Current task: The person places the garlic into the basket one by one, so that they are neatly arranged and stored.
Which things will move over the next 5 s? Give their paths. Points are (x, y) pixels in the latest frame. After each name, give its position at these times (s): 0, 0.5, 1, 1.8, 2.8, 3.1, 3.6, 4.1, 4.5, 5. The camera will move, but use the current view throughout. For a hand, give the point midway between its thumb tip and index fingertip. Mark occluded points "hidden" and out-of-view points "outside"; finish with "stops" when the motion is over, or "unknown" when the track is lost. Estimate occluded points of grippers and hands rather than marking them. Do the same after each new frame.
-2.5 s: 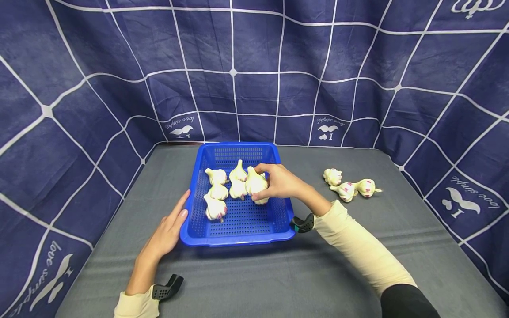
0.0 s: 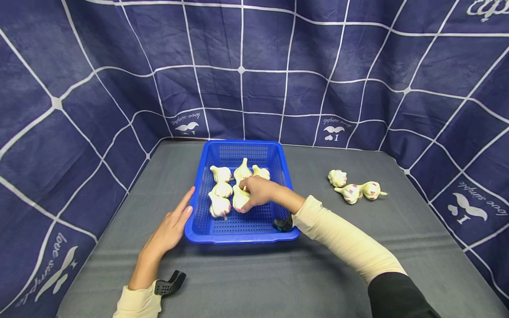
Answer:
right hand: (241, 206) (240, 207) (241, 207) (240, 195) (298, 174) (314, 172) (335, 177) (347, 184) (347, 189) (347, 192)

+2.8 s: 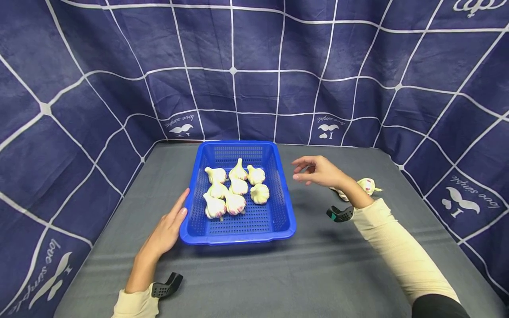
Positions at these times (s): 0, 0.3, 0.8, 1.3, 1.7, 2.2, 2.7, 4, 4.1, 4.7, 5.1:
white garlic bulb: (343, 194) (343, 194) (343, 194) (343, 194) (343, 194) (344, 193) (345, 198) (320, 180) (318, 179) (302, 184) (283, 189)
right hand: (291, 173) (307, 171) (329, 175) (341, 182) (342, 187) (342, 190) (343, 196) (320, 182) (317, 181) (302, 186) (284, 192)

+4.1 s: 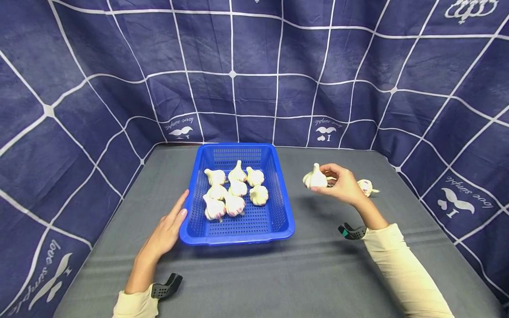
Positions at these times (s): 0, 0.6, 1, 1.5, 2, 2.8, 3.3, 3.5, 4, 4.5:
white garlic bulb: (316, 179) (301, 184) (282, 189) (262, 202) (257, 209) stops
right hand: (316, 182) (301, 186) (283, 192) (262, 205) (257, 213) (255, 213) (255, 213) (255, 212) (258, 201) (271, 196)

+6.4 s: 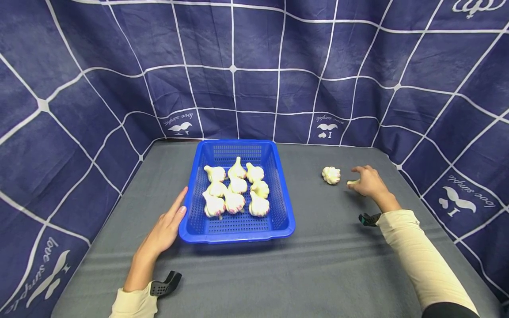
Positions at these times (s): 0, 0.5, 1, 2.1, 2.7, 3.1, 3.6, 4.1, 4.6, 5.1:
white garlic bulb: (359, 185) (363, 184) (364, 185) (357, 181) (353, 173) (346, 173) (336, 175) (327, 173) (309, 173) (287, 175)
right hand: (351, 179) (357, 183) (361, 186) (354, 183) (349, 174) (341, 174) (330, 176) (322, 173) (304, 173) (282, 175)

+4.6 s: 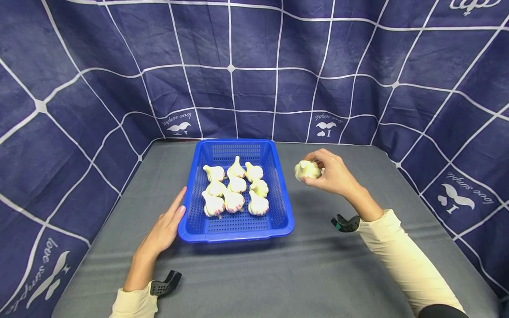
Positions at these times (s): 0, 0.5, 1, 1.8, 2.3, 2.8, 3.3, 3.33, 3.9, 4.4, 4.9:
white garlic bulb: (308, 171) (286, 174) (268, 181) (244, 206) (228, 213) (220, 218) (213, 224) stops
right hand: (302, 171) (281, 174) (264, 180) (237, 207) (222, 215) (215, 217) (212, 222) (212, 222) (215, 217) (220, 205) (236, 188)

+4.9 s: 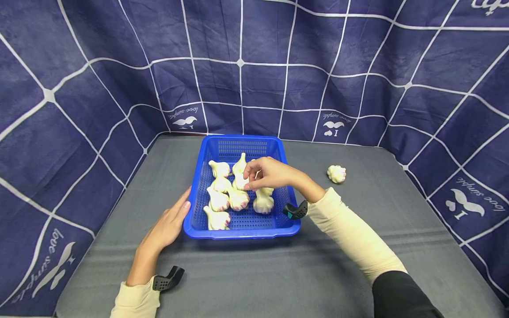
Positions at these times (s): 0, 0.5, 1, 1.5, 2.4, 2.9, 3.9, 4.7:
right hand: (242, 186) (268, 176) (288, 168) (314, 161) (343, 161) (348, 166) (338, 173) (336, 170)

